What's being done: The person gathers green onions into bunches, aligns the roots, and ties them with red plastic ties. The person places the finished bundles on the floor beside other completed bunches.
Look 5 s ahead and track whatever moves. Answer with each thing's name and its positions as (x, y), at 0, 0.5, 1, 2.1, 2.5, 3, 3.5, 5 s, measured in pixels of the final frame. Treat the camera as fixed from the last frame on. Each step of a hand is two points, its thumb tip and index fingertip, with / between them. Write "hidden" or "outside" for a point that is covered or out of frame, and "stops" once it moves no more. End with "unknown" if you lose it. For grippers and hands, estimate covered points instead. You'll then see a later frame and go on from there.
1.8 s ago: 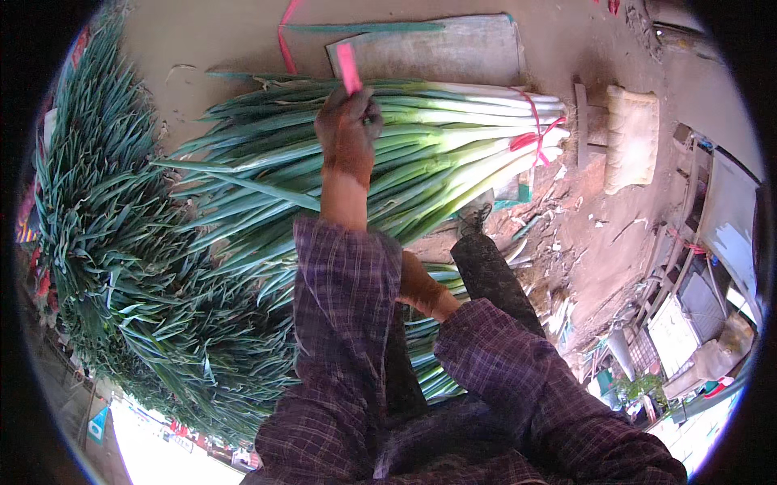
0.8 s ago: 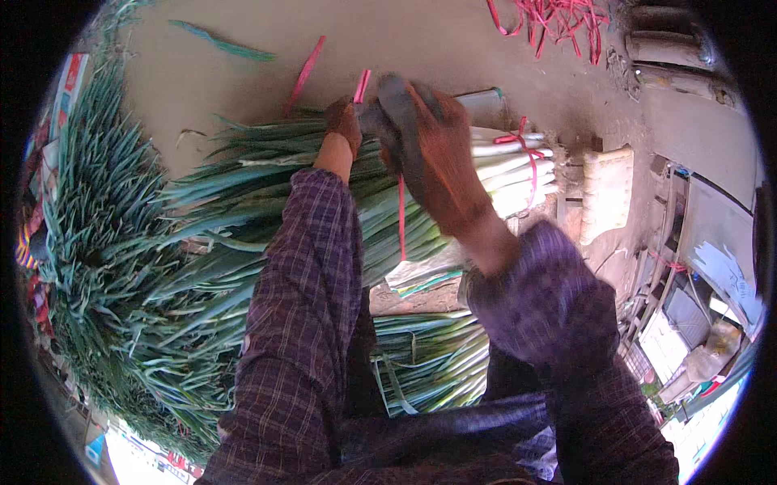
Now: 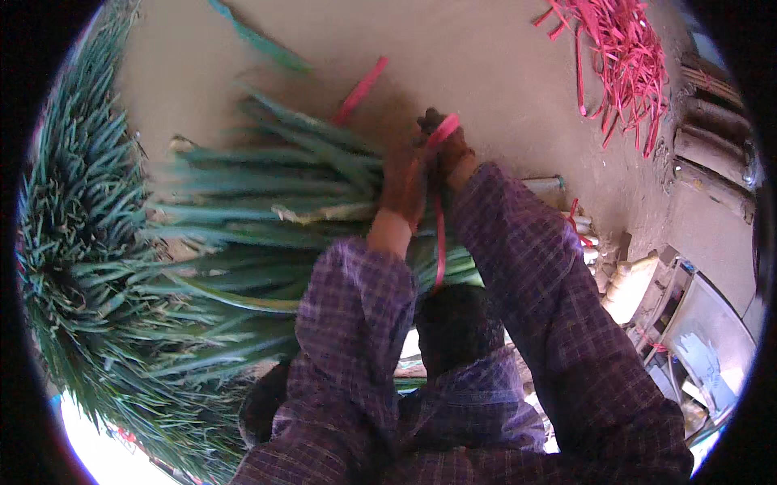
large bundle of green onions: (364, 212) (374, 269) (401, 264) (408, 287) (403, 277) (410, 270) (414, 300) (414, 300)
red plastic tie: (439, 200) (444, 268) (454, 247) (455, 265) (460, 262) (486, 262) (436, 274) (414, 247)
left hand: (429, 158)/(440, 152) (435, 263)/(441, 267) (473, 281)/(480, 270) (494, 253)/(495, 250) (520, 295)/(516, 276) (471, 256)/(479, 232) (406, 220)/(408, 225) (406, 204)/(405, 197)
right hand: (431, 112)/(416, 120) (415, 184)/(423, 178) (430, 181)/(434, 184) (433, 307)/(443, 304) (420, 311)/(427, 310) (390, 318)/(390, 295) (442, 288)/(443, 284) (419, 304)/(422, 300)

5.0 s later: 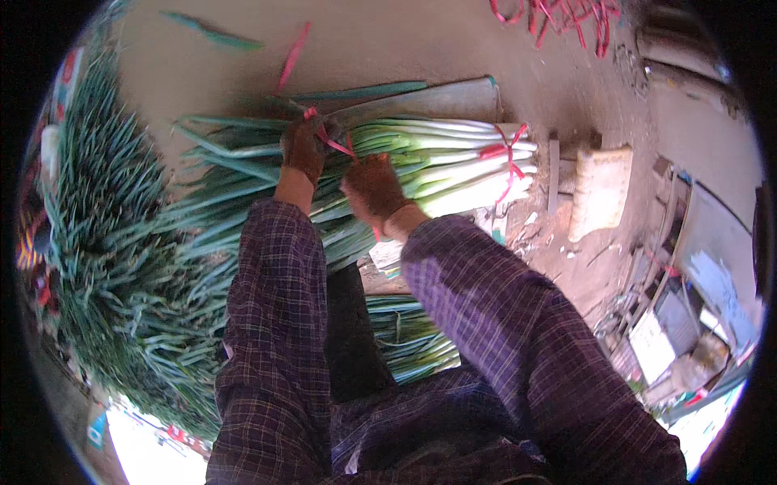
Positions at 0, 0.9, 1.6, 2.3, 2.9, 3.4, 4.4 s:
large bundle of green onions: (338, 182) (345, 239) (354, 227) (366, 220) (359, 225) (358, 231) (336, 226)
red plastic tie: (340, 148) (366, 253) (371, 247) (381, 244) (368, 243) (363, 252) (339, 246)
left hand: (326, 117)/(328, 114) (410, 244)/(407, 241) (407, 233)/(402, 232) (413, 233)/(416, 228) (386, 221)/(386, 222) (381, 231)/(380, 228) (375, 234)/(390, 230)
right hand: (354, 193)/(358, 191) (391, 218)/(398, 210) (394, 221)/(391, 198) (395, 205)/(384, 185) (386, 200)/(381, 182) (388, 197)/(380, 182) (377, 209)/(368, 202)

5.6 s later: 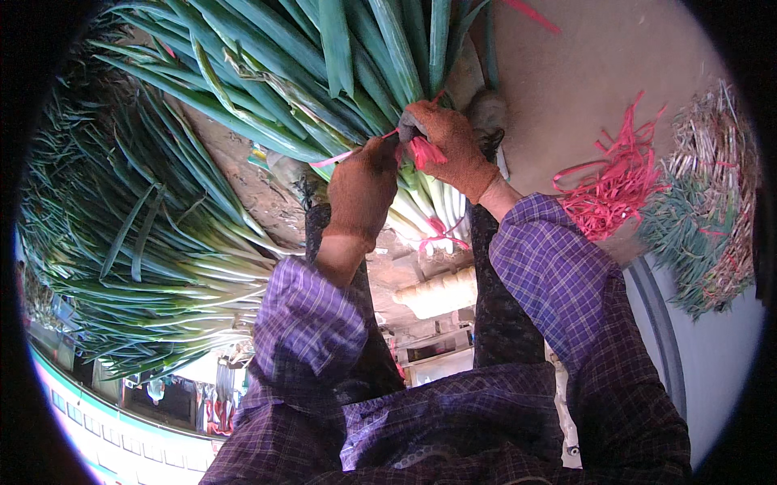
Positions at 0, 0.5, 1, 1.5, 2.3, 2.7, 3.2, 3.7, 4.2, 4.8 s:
large bundle of green onions: (358, 109) (358, 109) (358, 109) (358, 109) (333, 78) (330, 80) (331, 93) (331, 93) (331, 93) (339, 65)
red plastic tie: (407, 139) (403, 128) (423, 129) (370, 149) stops
red plastic tie: (529, 15) (529, 15) (529, 15) (529, 15) (529, 15) outside outside outside (377, 5) (192, 70)
left hand: (390, 157)/(389, 148) (379, 133)/(392, 110) (389, 122)/(398, 109) (372, 115)/(383, 95) outside outside outside (434, 205)/(436, 194) (262, 186)/(267, 176) (287, 100)/(275, 106)
right hand: (405, 143)/(406, 128) (402, 120)/(411, 108) (409, 137)/(413, 121) (453, 126)/(458, 112) (419, 95)/(424, 84) outside outside outside outside (371, 77)/(367, 75)

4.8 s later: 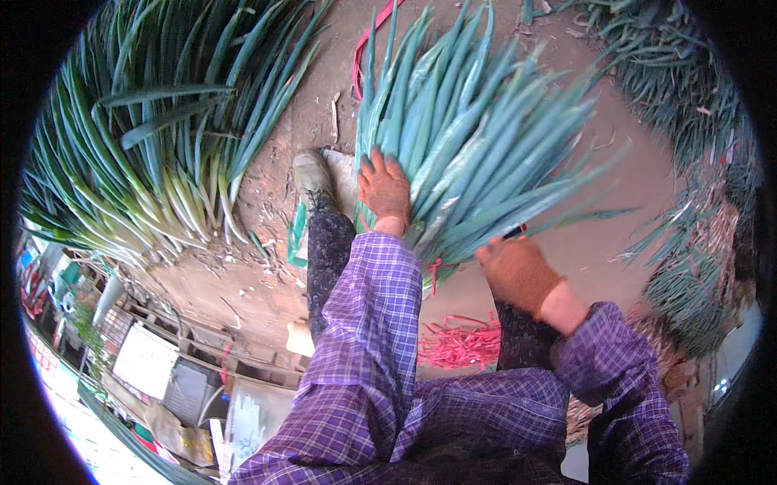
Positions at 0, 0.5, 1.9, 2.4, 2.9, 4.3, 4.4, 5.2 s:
red plastic tie: (362, 48) (369, 85) (355, 195) (372, 204) (544, 220) (490, 200) (479, 185) (467, 200)
left hand: (386, 164)/(369, 152) (375, 185)/(371, 174) (365, 222)/(372, 231) (535, 284)/(533, 279) (511, 226)/(507, 224) (489, 201)/(487, 208) (486, 188)/(484, 197) (452, 196)/(451, 203)
right hand: (485, 266)/(482, 259) (376, 158)/(380, 153) (368, 206)/(375, 218) (358, 234)/(355, 240) (334, 259)/(334, 262) (414, 252)/(407, 245) (420, 246)/(414, 239) (474, 234)/(465, 224)

